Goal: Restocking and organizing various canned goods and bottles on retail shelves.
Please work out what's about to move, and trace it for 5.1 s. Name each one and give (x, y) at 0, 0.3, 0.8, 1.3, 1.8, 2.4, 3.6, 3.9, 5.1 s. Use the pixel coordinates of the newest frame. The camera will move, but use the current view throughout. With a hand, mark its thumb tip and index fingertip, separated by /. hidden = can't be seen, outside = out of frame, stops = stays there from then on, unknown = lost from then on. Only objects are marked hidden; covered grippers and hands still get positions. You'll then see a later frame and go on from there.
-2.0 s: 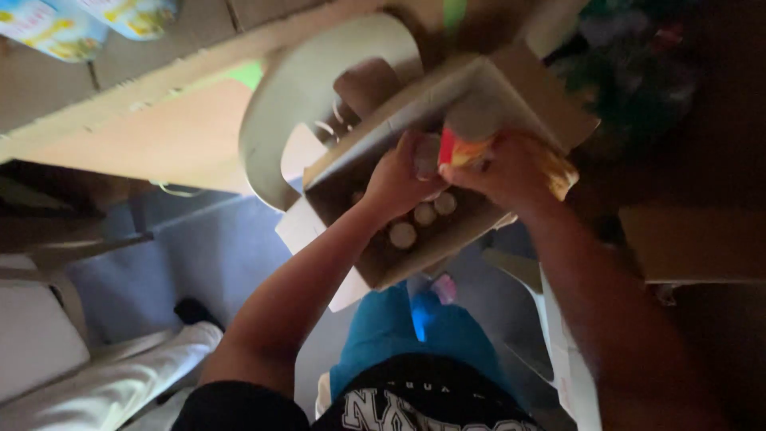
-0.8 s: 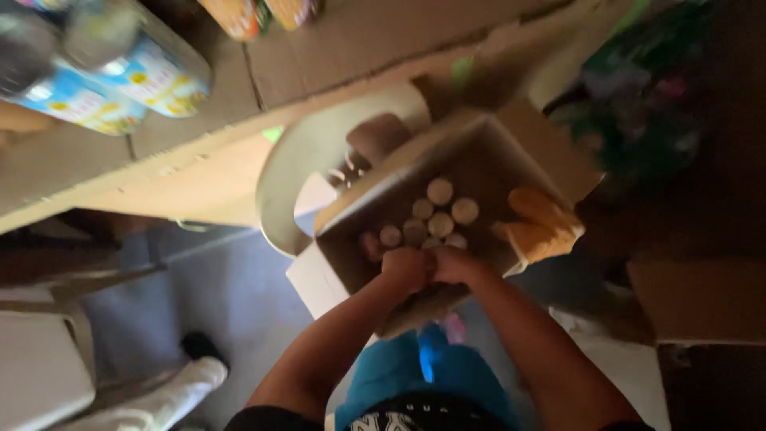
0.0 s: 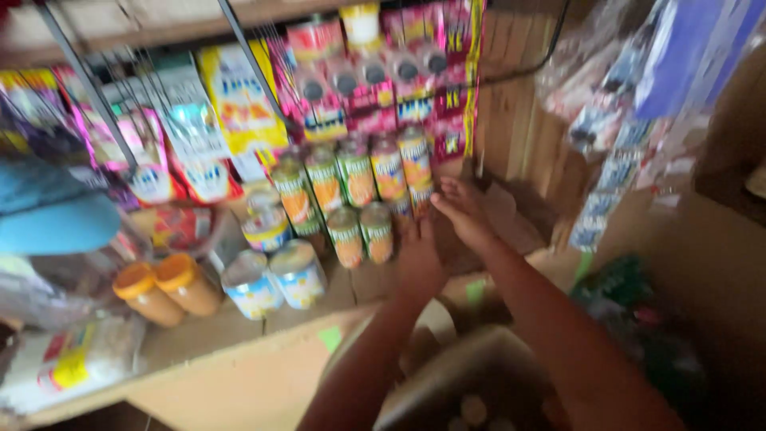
stack of yellow Argentina cans: (418, 171) (418, 171) (418, 171) (418, 170) (423, 183) (431, 190) (464, 253) (469, 339) (449, 422)
stack of yellow and blue Argentina cans: hidden hidden hidden hidden (418, 146) (410, 176) (483, 213) (515, 335) outside
left hand: (448, 256)/(423, 212) (442, 237)/(420, 195) (453, 234)/(419, 189) (450, 227)/(411, 185) (443, 210)/(397, 183) (441, 203)/(408, 185) (460, 272)/(447, 246) (461, 356)/(462, 328) (456, 410)/(446, 413)
right hand: (437, 198)/(442, 180) (451, 155)/(427, 152) (436, 149)/(409, 155) (437, 153)/(409, 162) (441, 159)/(411, 168) (439, 186)/(422, 192) (509, 236)/(483, 242) (547, 324)/(515, 327) (500, 401)/(506, 427)

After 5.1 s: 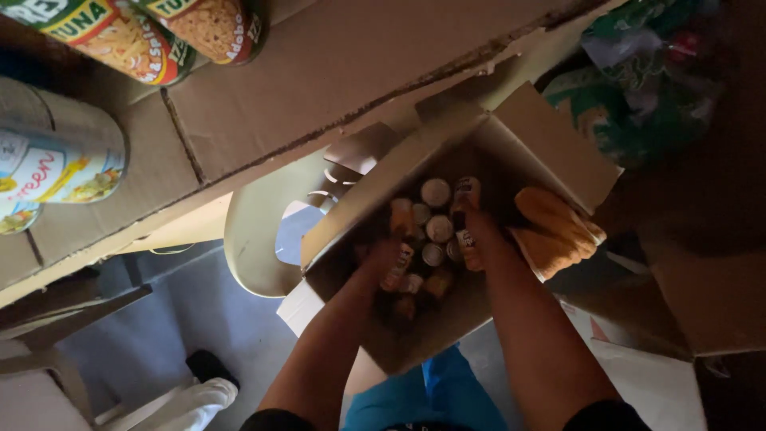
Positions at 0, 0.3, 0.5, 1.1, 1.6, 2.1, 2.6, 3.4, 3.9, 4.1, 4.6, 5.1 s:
stack of yellow Argentina cans: (399, 239) (397, 231) (384, 223) (384, 223) hidden hidden hidden hidden hidden hidden hidden hidden
stack of yellow and blue Argentina cans: (468, 221) (464, 220) (465, 211) (474, 195) hidden hidden hidden hidden hidden hidden hidden hidden
stack of yellow Argentina cans: outside outside outside outside outside outside outside outside outside outside (414, 242) (418, 221)
stack of yellow and blue Argentina cans: hidden hidden hidden hidden hidden hidden outside outside outside outside (464, 210) (448, 228)
left hand: (407, 224)/(396, 222) (410, 237)/(405, 221) (423, 241)/(421, 225) (443, 250)/(438, 243) (383, 187)/(379, 172) (241, 114)/(133, 32) (247, 83)/outside (241, 66)/outside (293, 60)/outside (288, 144)/(181, 0) (409, 304)/(391, 228) (418, 209)/(412, 216)
right hand: (460, 196)/(462, 213) (453, 194)/(460, 206) (448, 196)/(456, 200) (443, 215)/(441, 210) (407, 163)/(398, 158) outside outside outside outside outside (462, 232)/(452, 206) (439, 212)/(442, 222)

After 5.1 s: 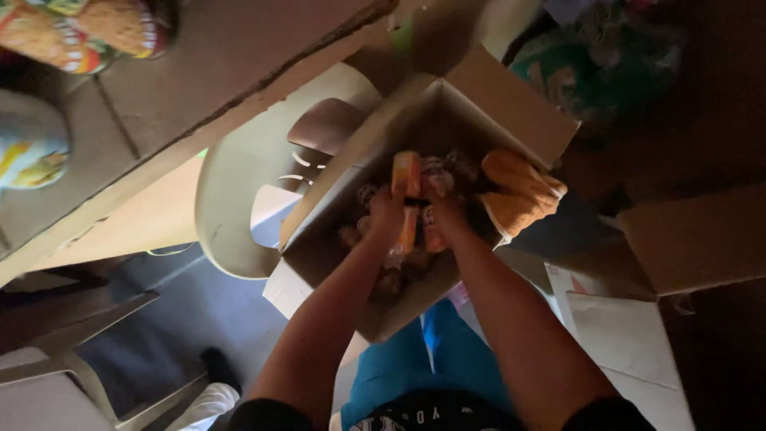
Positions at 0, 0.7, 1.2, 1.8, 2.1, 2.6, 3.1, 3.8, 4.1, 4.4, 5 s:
stack of yellow Argentina cans: (406, 198) (427, 191) hidden hidden hidden hidden hidden hidden hidden hidden hidden
stack of yellow and blue Argentina cans: (436, 201) (452, 186) hidden hidden hidden hidden hidden hidden hidden hidden hidden
green Fresca spicy tuna can: (48, 36) (48, 36) (48, 36) (48, 36) (48, 36) outside (77, 18) (348, 190) (395, 228) (403, 227) hidden
green Fresca adobo tuna can: (126, 24) (126, 24) (126, 24) (126, 24) (126, 24) outside (132, 10) (405, 184) (415, 219) (431, 222) hidden
left hand: (402, 184)/(398, 193) (437, 155)/(425, 144) (437, 194)/(434, 187) (372, 200)/(378, 182) (121, 236)/outside (34, 101)/outside (44, 110)/outside (354, 232)/(324, 184) (401, 237)/(393, 227) (421, 241)/(404, 240) (395, 248)/(397, 237)
right hand: (425, 185)/(431, 196) (435, 167)/(440, 167) (438, 184)/(446, 179) (388, 174)/(379, 171) (213, 180)/(203, 142) (82, 52)/outside (87, 91)/outside (394, 227)/(410, 183) (407, 243)/(412, 201) (420, 236)/(432, 207) (382, 229)/(394, 211)

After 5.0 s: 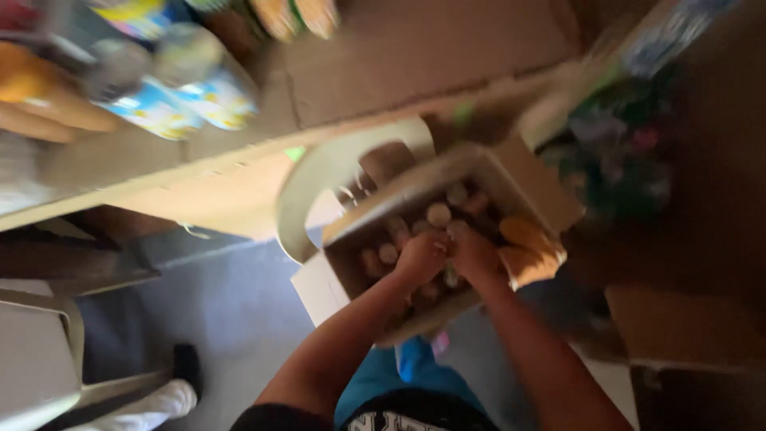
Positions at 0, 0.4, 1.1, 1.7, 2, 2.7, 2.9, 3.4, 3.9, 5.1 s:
stack of green Fresca tuna cans: outside outside outside outside outside outside outside (395, 241) (410, 271) hidden
stack of green Fresca tuna cans: hidden hidden hidden outside outside outside outside (441, 237) (442, 261) hidden
left hand: (448, 255)/(450, 248) (355, 118)/(324, 80) (314, 53)/(249, 4) (309, 37)/outside outside outside (315, 20)/outside (405, 261)/(394, 231) (419, 260)/(405, 262) (347, 167)/(324, 138)
right hand: (439, 240)/(451, 230) (388, 120)/(389, 106) outside outside outside outside outside (456, 244)/(449, 221) (436, 250)/(442, 244) (409, 229)/(408, 211)

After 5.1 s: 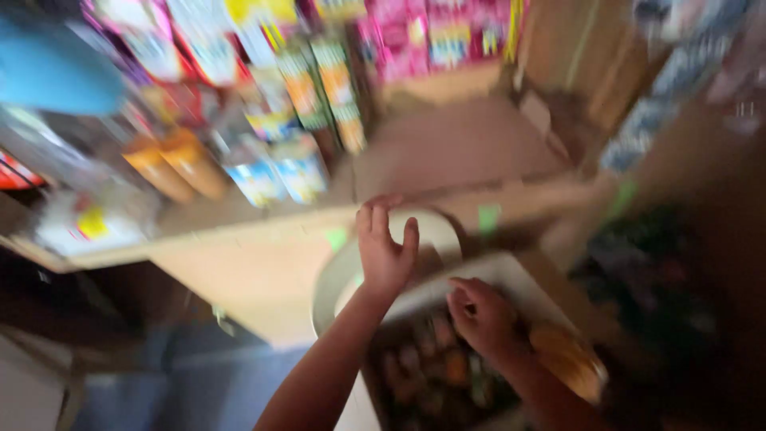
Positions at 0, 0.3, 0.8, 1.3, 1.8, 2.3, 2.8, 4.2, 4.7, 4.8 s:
stack of green Fresca tuna cans: (339, 91) (339, 91) (339, 91) (315, 84) (316, 85) (313, 82) (318, 69) (357, 161) (400, 332) (394, 344)
stack of green Fresca tuna cans: hidden hidden hidden (336, 15) (363, 67) (368, 66) (367, 60) (415, 178) (434, 335) (426, 346)
left hand: (411, 221)/(399, 198) (388, 164)/(341, 126) (385, 148)/(328, 119) (372, 134)/(313, 114) (371, 134)/(314, 117) (359, 121)/(312, 106) (354, 91)/(302, 82) (373, 185)/(370, 167) (406, 331)/(400, 332) (399, 334)/(394, 338)
right hand: (449, 293)/(449, 279) (412, 144)/(412, 128) (376, 58)/(364, 63) (367, 48)/(347, 47) (382, 54)/(356, 58) (374, 60)/(368, 56) (373, 58)/(366, 55) (423, 192)/(426, 178) (435, 330)/(439, 328) (425, 333)/(430, 339)

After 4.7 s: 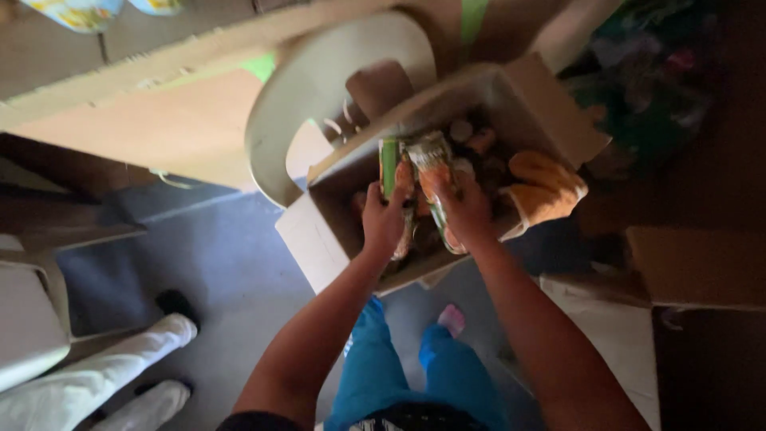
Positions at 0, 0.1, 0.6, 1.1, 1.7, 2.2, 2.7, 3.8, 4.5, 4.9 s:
stack of green Fresca tuna cans: (395, 192) (388, 201) (383, 228) (373, 219) hidden hidden hidden hidden hidden hidden
stack of green Fresca tuna cans: (438, 189) (425, 198) (407, 203) (393, 208) hidden hidden hidden hidden hidden hidden
left hand: (400, 184)/(391, 182) (390, 184)/(384, 186) (373, 199)/(394, 213) (387, 206)/(373, 208) (340, 110)/(310, 75) outside outside outside outside outside
right hand: (437, 182)/(439, 174) (422, 182)/(426, 183) (395, 205)/(428, 183) (398, 220)/(415, 195) (390, 151)/(397, 129) outside outside outside outside outside

